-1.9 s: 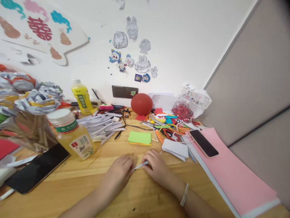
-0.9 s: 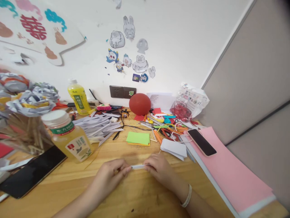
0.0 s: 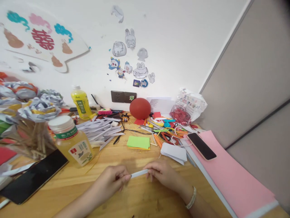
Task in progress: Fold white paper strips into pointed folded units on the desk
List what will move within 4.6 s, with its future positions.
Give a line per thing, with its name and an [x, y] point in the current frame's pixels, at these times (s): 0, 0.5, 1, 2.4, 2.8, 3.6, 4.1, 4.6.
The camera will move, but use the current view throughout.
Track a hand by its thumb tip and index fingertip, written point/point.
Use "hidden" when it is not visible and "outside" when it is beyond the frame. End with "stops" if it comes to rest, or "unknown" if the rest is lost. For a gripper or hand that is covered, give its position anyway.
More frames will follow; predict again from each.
narrow folded white paper strip: [139, 173] [136, 169] [109, 139] hidden hidden hidden hidden hidden
small white paper sheet: [174, 151] [174, 151] [175, 151] [135, 179] [140, 173] stops
left hand: [131, 174]/[124, 185] [129, 175]/[124, 184] [120, 157]/[113, 143] [136, 183]/[132, 192] [138, 198]/[137, 196] [142, 197]/[142, 183] stops
right hand: [148, 168]/[143, 172] [148, 164]/[145, 167] [160, 155]/[155, 146] [136, 190]/[140, 189] [144, 177]/[143, 179] [143, 175]/[141, 173] stops

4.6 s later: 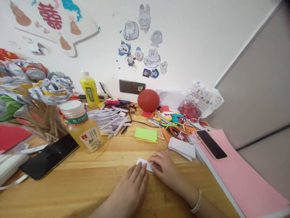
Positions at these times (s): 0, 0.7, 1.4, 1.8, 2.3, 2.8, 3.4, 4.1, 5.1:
left hand: [147, 187]/[148, 174] [143, 191]/[146, 174] [144, 189]/[146, 175] [145, 191]/[148, 176] [144, 195]/[151, 176] [144, 196]/[151, 176] [146, 196]/[151, 176] [141, 171]/[146, 166] [145, 183]/[147, 181]
right hand: [152, 164]/[148, 164] [153, 175]/[152, 160] [157, 171]/[158, 166] [158, 167]/[155, 160] [157, 165]/[154, 161] [157, 167]/[158, 155] [158, 171]/[160, 152] [146, 181]/[145, 165] [150, 178]/[145, 181]

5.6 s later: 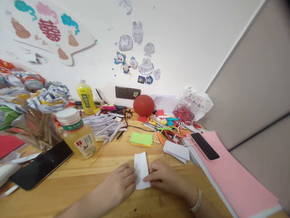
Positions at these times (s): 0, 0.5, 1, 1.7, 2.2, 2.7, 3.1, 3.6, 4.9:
small white paper sheet: [142, 171] [141, 169] [141, 166] [141, 164] [141, 165] [142, 166] [142, 165] [141, 167] [151, 156]
left hand: [137, 183]/[137, 186] [139, 180]/[139, 184] [139, 176]/[139, 181] [140, 172]/[138, 176] [139, 174]/[138, 176] [139, 174]/[138, 175] [139, 174]/[138, 174] [132, 163]/[135, 159] [130, 169]/[141, 158]
right hand: [148, 184]/[142, 181] [145, 182]/[144, 182] [146, 178]/[147, 178] [145, 174]/[146, 177] [147, 189]/[143, 188] [153, 175]/[151, 175] [149, 186]/[144, 181] [147, 187]/[143, 188] [154, 168]/[153, 167]

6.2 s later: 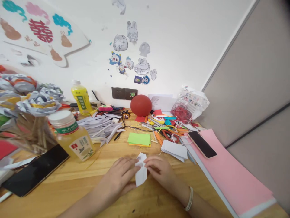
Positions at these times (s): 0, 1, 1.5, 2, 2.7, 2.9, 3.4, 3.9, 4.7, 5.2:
left hand: [137, 182]/[142, 167] [136, 179]/[137, 182] [138, 172]/[135, 179] [137, 177]/[138, 180] [136, 175]/[136, 178] stops
right hand: [148, 166]/[144, 169] [144, 180]/[144, 182] [142, 175]/[143, 175] [143, 176]/[144, 176] [142, 175]/[142, 176] [143, 175]/[143, 175] [143, 174]/[144, 178] [145, 186]/[140, 187] [146, 194]/[142, 195] [147, 190]/[143, 190]

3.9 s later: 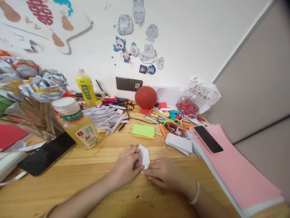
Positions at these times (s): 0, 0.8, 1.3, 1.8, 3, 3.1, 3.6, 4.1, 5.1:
left hand: [142, 166]/[140, 166] [141, 166]/[140, 167] [142, 166]/[140, 167] [141, 166]/[139, 167] [137, 163]/[137, 164] [137, 163]/[135, 166] [137, 157]/[136, 163] [138, 156]/[136, 160] [135, 156]/[135, 158]
right hand: [149, 176]/[144, 176] [149, 183]/[146, 183] [150, 179]/[146, 179] [154, 172]/[148, 168] [153, 162]/[155, 165] [152, 162]/[155, 164] [153, 162]/[153, 164] [150, 159]/[152, 161] [151, 156]/[153, 159]

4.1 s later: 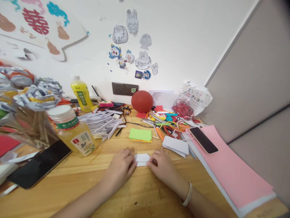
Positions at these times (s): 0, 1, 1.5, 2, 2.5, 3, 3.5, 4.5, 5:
small white paper sheet: [142, 159] [142, 160] [141, 159] [142, 159] [138, 177] [143, 160] stops
left hand: [136, 161]/[134, 165] [133, 161]/[132, 163] [129, 175]/[133, 166] [129, 174]/[134, 164] [133, 184]/[140, 157] [135, 167]/[135, 167] [135, 166]/[137, 164] [134, 160]/[133, 166] [133, 159]/[133, 165]
right hand: [148, 163]/[150, 165] [149, 160]/[151, 163] [149, 159]/[151, 162] [151, 162]/[148, 157] [144, 174]/[136, 165] [147, 166]/[151, 159] [148, 163]/[150, 165] [148, 161]/[150, 164] [148, 160]/[150, 163]

